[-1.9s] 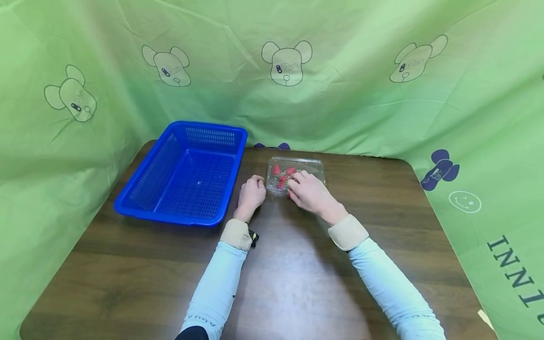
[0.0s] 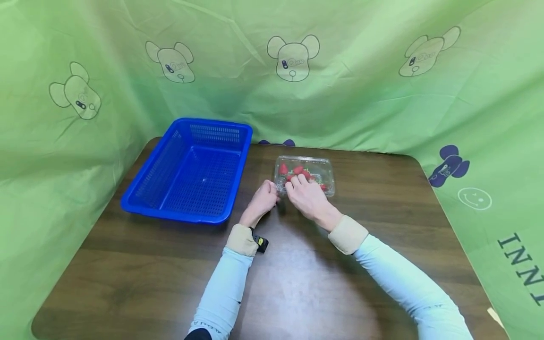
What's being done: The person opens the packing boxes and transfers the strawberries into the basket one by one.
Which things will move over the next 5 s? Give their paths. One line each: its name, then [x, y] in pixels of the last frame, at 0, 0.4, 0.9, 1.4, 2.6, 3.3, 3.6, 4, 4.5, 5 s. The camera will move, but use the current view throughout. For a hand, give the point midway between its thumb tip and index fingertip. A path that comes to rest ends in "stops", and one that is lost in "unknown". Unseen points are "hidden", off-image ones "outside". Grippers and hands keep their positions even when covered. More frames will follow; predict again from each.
left hand: [281, 189] [281, 190] [280, 190] [280, 193] [276, 196] [259, 185] [219, 173] [163, 161] [93, 176] [125, 176]
right hand: [300, 188] [300, 188] [299, 176] [303, 148] [301, 131] [301, 163] [299, 187] [296, 193] stops

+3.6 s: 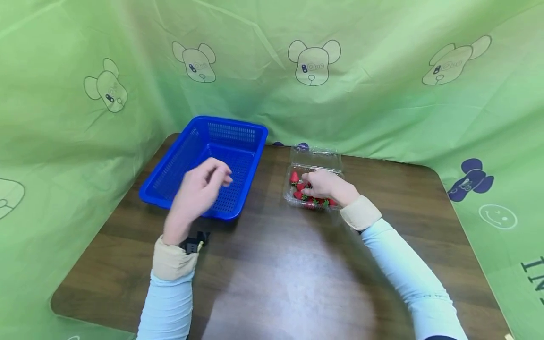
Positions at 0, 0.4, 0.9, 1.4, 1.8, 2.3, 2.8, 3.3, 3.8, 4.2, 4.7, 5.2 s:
red strawberry: [298, 195] [298, 194] [298, 194] [299, 194] [301, 194] [303, 189] [285, 157] [239, 155] [224, 159] [225, 165] [227, 172] [229, 179]
left hand: [233, 171] [181, 156] [116, 166] [144, 168] [156, 171] [158, 171] stops
right hand: [310, 190] [307, 197] [304, 198] [307, 198] [307, 198] [309, 194] [290, 161] [245, 158] [229, 165] [227, 175] [226, 174] [227, 158]

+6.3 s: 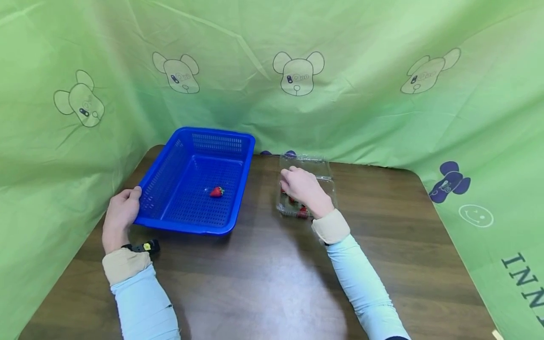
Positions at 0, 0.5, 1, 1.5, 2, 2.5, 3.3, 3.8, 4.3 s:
red strawberry: hidden hidden [293, 195] [292, 193] [291, 192] [286, 185] [239, 169] [213, 177] [202, 186]
right hand: [290, 182] [298, 196] [301, 200] [300, 198] [300, 196] [293, 188] [246, 175] [219, 182] [208, 191]

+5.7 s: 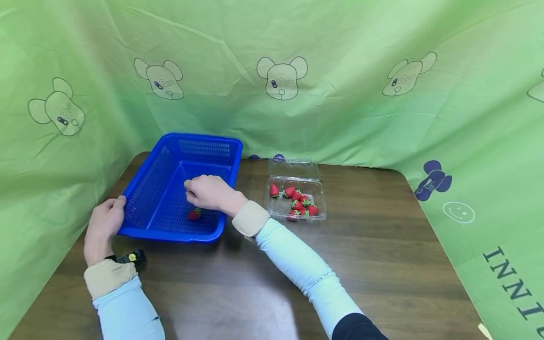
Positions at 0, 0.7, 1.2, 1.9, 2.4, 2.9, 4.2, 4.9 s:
red strawberry: [274, 190] [274, 190] [274, 190] [274, 190] [273, 189] [273, 189] [253, 162] [202, 167]
right hand: [195, 195] [236, 168] [267, 177] [279, 193] [280, 191] [281, 195] [260, 165] [207, 170]

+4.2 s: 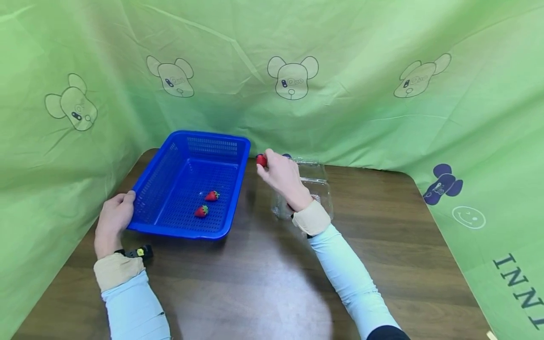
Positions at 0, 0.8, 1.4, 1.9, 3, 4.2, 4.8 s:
red strawberry: [261, 161] [211, 165] [189, 183] [193, 203] stops
right hand: [269, 164] [216, 168] [194, 187] [198, 207] [216, 182] [293, 193] [297, 201]

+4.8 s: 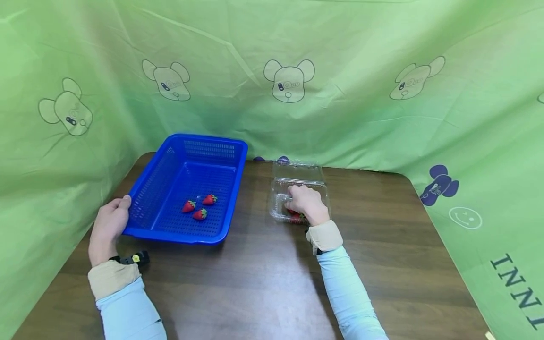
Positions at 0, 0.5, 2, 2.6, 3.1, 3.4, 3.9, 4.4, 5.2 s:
red strawberry: [291, 207] hidden [277, 183] [239, 174] [215, 175] [205, 181] [197, 192] [195, 204] [198, 204]
right hand: [295, 204] [297, 206] [282, 184] [242, 174] [215, 176] [206, 186] [199, 196] [200, 207] [204, 187]

